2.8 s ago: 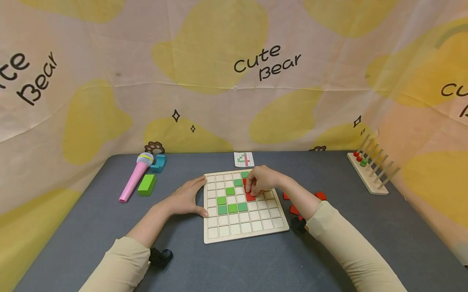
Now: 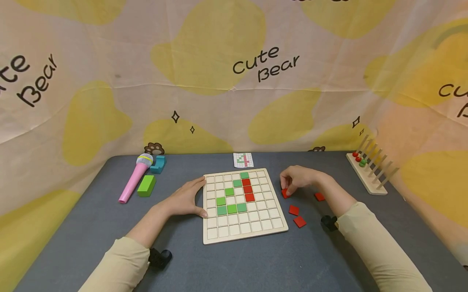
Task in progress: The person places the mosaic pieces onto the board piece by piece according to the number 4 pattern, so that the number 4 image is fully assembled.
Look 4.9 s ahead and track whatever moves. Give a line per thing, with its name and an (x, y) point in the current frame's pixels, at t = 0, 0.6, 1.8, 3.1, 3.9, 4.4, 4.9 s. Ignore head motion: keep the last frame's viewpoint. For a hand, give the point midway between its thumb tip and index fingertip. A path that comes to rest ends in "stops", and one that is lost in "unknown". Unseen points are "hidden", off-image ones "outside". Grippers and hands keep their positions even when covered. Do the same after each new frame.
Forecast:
red square mosaic tile: (285, 194) (277, 189) (252, 200) (252, 206) stops
right hand: (284, 193) (273, 189) (249, 198) (249, 204) (273, 199) (292, 208) (293, 211)

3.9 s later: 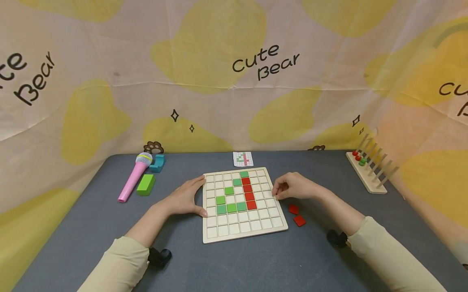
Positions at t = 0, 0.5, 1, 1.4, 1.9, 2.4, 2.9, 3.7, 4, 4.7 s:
red square mosaic tile: (293, 209) (293, 209) (294, 209) (293, 207) (290, 205) (276, 200) (263, 204) (254, 213) stops
right hand: (273, 198) (291, 207) (293, 210) (294, 208) (289, 204) (273, 201) (260, 204) (252, 211) stops

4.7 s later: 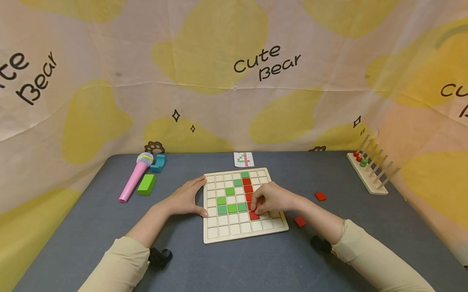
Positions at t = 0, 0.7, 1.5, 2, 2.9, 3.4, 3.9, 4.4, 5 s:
red square mosaic tile: (300, 221) (300, 221) (300, 221) (300, 221) (288, 201) (273, 202) (261, 210) (257, 220) (257, 225)
right hand: (253, 214) (273, 201) (294, 220) (296, 223) (285, 203) (268, 204) (256, 210) (254, 218) (254, 223)

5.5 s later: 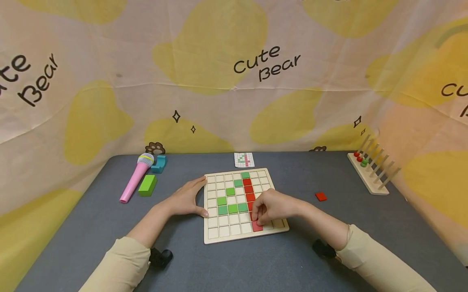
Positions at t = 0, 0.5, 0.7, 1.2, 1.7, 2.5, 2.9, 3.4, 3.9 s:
red square mosaic tile: (321, 196) (321, 196) (321, 196) (321, 196) (321, 196) (320, 197) (319, 195) (308, 191) (287, 189)
right hand: (254, 225) (255, 217) (263, 204) (292, 186) (309, 188) (319, 196) (319, 197) (305, 190) (284, 189)

